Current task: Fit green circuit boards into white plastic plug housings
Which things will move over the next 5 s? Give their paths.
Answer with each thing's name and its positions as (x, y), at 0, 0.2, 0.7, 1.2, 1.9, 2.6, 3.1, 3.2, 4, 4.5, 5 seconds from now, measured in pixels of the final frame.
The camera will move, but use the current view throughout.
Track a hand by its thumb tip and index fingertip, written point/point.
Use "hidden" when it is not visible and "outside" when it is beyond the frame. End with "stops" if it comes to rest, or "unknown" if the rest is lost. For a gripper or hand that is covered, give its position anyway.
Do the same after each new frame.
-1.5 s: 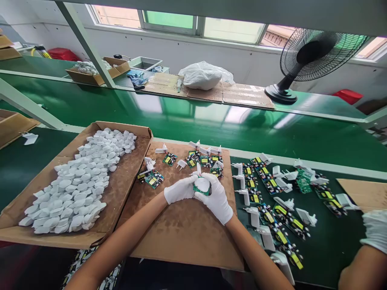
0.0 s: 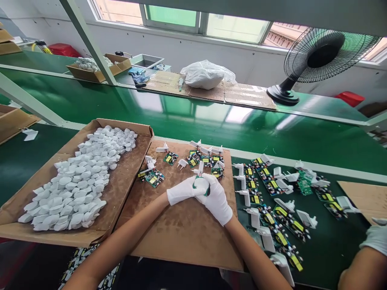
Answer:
green circuit board with white pad and plug: (202, 186) (201, 186) (202, 186) (198, 181) (195, 179) stops
green circuit board with white plug: (218, 172) (218, 172) (218, 172) (218, 172) (218, 179) (215, 180) (214, 182) (214, 182) (209, 184) stops
left hand: (206, 191)/(207, 184) (203, 193)/(206, 184) (204, 191)/(207, 180) (200, 180)/(201, 178) (191, 168)/(191, 167) (190, 169)/(192, 173) (188, 168)/(191, 175) (188, 168)/(191, 176) (188, 171)/(192, 180) stops
right hand: (197, 191)/(202, 176) (197, 192)/(201, 176) (196, 191)/(201, 176) (209, 182)/(213, 168) (214, 180)/(212, 174) (211, 181)/(208, 176) (209, 182)/(207, 178) (209, 182)/(207, 178) (207, 187)/(202, 184) (204, 189)/(199, 184) (204, 187)/(202, 181)

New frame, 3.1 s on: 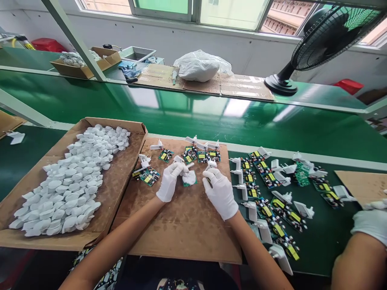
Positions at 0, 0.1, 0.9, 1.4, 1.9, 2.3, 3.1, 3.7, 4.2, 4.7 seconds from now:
green circuit board with white pad and plug: (189, 177) (189, 177) (189, 177) (189, 177) (189, 177) (189, 177) (190, 190) (186, 184) (213, 177) hidden
green circuit board with white plug: (209, 178) (209, 178) (203, 181) (202, 180) (204, 181) (207, 174) (196, 185) (149, 165) (144, 169) (174, 184)
left hand: (183, 165)/(186, 172) (182, 166)/(186, 173) (182, 168)/(187, 178) (183, 168)/(187, 177) (184, 168)/(187, 178) (177, 165)/(183, 174) (187, 177)/(198, 182) (164, 155)/(169, 150) (164, 152)/(169, 152) (190, 172)/(193, 178)
right hand: (206, 178)/(203, 174) (205, 178)/(203, 174) (203, 183)/(198, 180) (200, 185)/(195, 180) (200, 183)/(197, 178) (200, 182)/(200, 172) (204, 185)/(210, 180) (189, 192)/(184, 173) (206, 179)/(214, 167) (187, 164)/(191, 171)

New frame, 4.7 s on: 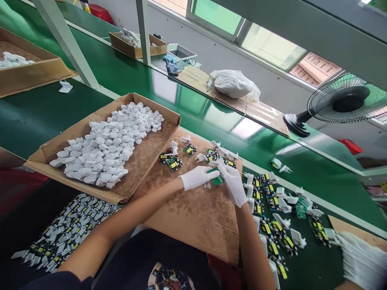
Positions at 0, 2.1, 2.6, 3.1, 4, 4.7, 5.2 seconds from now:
green circuit board with white plug: (216, 176) hidden (212, 175) (212, 175) (211, 178) (218, 183) (216, 185)
small white pad: hidden hidden (125, 156) (169, 165) (219, 176) (216, 181) (217, 184)
right hand: (219, 164)/(216, 172) (127, 158)/(128, 153) (128, 160)/(123, 153) (212, 181)/(212, 170) (219, 183)/(218, 174) (212, 183)/(212, 180) (223, 180)/(213, 180)

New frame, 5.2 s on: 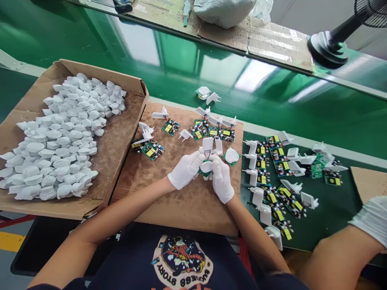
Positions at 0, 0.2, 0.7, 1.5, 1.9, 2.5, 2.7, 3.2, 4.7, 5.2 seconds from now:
left hand: (205, 155)/(207, 162) (205, 156)/(208, 158) (213, 165)/(209, 158) (208, 160)/(206, 162) (209, 160)/(205, 163) (209, 161)/(207, 161) (208, 161)/(208, 161) (207, 158)/(206, 166) (211, 160)/(208, 158) (211, 162)/(208, 157)
right hand: (213, 160)/(203, 160) (213, 159)/(203, 160) (211, 160)/(205, 161) (209, 160)/(202, 159) (209, 160)/(203, 160) (210, 160)/(204, 163) (210, 160)/(204, 161) (212, 159)/(205, 163) (195, 169)/(206, 151) (196, 168)/(206, 150)

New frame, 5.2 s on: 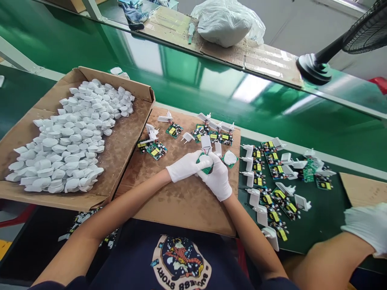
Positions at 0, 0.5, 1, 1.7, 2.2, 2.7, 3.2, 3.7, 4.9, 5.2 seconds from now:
left hand: (212, 161)/(209, 157) (210, 159)/(212, 159) (212, 160)/(205, 166) (211, 160)/(208, 167) (210, 159)/(208, 166) (210, 160)/(207, 165) (209, 159)/(209, 162) (209, 159)/(206, 169) (207, 156)/(208, 163) (207, 156)/(209, 160)
right hand: (197, 167)/(207, 151) (196, 170)/(206, 152) (199, 168)/(209, 154) (199, 168)/(209, 153) (199, 168)/(209, 153) (199, 168)/(208, 152) (198, 168)/(209, 152) (195, 176)/(204, 157) (203, 166)/(206, 154) (202, 166)/(206, 155)

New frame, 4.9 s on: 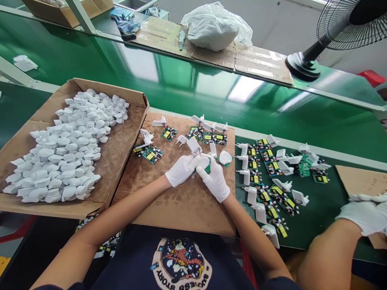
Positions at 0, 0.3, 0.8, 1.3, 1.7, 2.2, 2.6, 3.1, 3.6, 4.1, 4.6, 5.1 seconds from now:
left hand: (201, 157)/(203, 164) (201, 157)/(204, 161) (200, 157)/(203, 163) (201, 157)/(202, 164) (201, 157)/(203, 164) (201, 157)/(202, 165) (201, 157)/(202, 166) (203, 159)/(198, 168) (201, 158)/(202, 167) (200, 154)/(203, 169) (202, 168)/(200, 171) (205, 171)/(201, 166)
right hand: (197, 168)/(200, 156) (197, 167)/(200, 156) (197, 166)/(199, 155) (197, 167)/(200, 155) (197, 167)/(200, 155) (197, 166)/(199, 155) (197, 166)/(199, 155) (199, 166)/(199, 158) (198, 167)/(198, 154) (203, 163)/(196, 153) (208, 159)/(198, 154) (204, 161)/(197, 165)

